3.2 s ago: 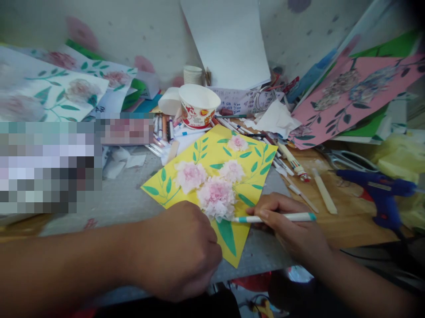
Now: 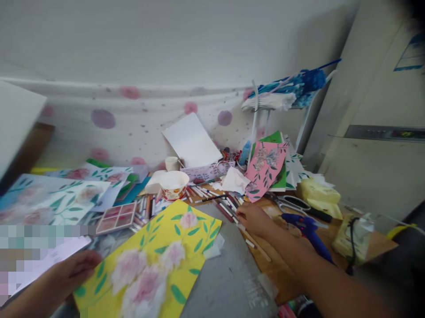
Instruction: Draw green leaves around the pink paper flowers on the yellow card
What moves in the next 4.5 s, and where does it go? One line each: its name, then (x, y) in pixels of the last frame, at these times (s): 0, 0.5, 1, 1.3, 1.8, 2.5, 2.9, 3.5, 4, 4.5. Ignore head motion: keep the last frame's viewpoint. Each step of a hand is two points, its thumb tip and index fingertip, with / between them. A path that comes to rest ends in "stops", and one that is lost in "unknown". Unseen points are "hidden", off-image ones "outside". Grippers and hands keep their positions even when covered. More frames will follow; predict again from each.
yellow card with pink paper flowers: (151, 263) (165, 275) (181, 289) (193, 272) stops
white marker with brown band: hidden hidden hidden hidden hidden hidden hidden (189, 233) (193, 248) (189, 262)
small white tissue scrap: (214, 246) (232, 235) (244, 228) (245, 229) (250, 230) stops
right hand: (232, 219)/(231, 212) (222, 267)/(215, 249) (241, 222)/(240, 219) (251, 222)/(242, 222) (233, 211)/(230, 214) (205, 193)/(206, 188) (207, 191)/(209, 187) (167, 246)/(181, 239) (171, 258)/(180, 257) (171, 261)/(179, 269)

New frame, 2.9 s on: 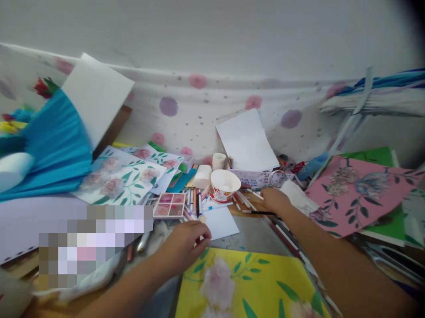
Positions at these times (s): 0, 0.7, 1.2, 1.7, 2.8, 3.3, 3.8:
white marker with brown band: hidden (270, 259) (287, 289) (298, 315) hidden hidden hidden
left hand: (210, 239)/(207, 242) (242, 272)/(236, 272) (259, 305)/(238, 295) outside/(237, 312) unknown
right hand: (256, 200)/(257, 195) (240, 270)/(251, 263) (261, 303)/(259, 295) (267, 312)/outside outside outside (281, 277)/(290, 299)

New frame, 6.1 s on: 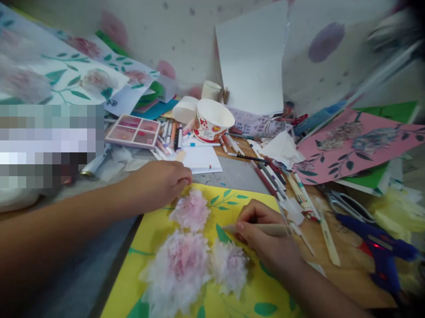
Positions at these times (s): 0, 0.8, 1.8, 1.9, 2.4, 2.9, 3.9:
yellow card with pink paper flowers: (209, 261) (209, 261) (209, 261) (209, 261) (209, 261) (209, 261) (200, 243)
beige pen: (258, 230) (264, 235) (258, 229) (256, 231) (256, 231) (346, 230) (286, 237)
left hand: (186, 181)/(184, 190) (186, 181)/(184, 189) (187, 182)/(184, 190) (186, 183)/(184, 191) (186, 183)/(184, 190) (185, 177)/(180, 181) (184, 183)/(165, 188)
right hand: (234, 223)/(245, 231) (241, 230)/(248, 241) (234, 225)/(243, 236) (232, 225)/(242, 237) (234, 224)/(243, 236) (320, 221)/(311, 211) (264, 222)/(267, 230)

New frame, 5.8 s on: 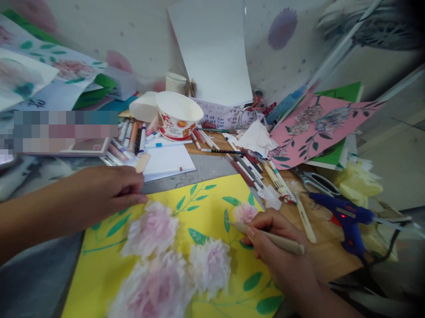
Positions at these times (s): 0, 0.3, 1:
beige pen: (269, 238) (278, 238) (268, 241)
right hand: (247, 228)/(252, 236) (257, 226)/(262, 236) (245, 232)/(252, 243)

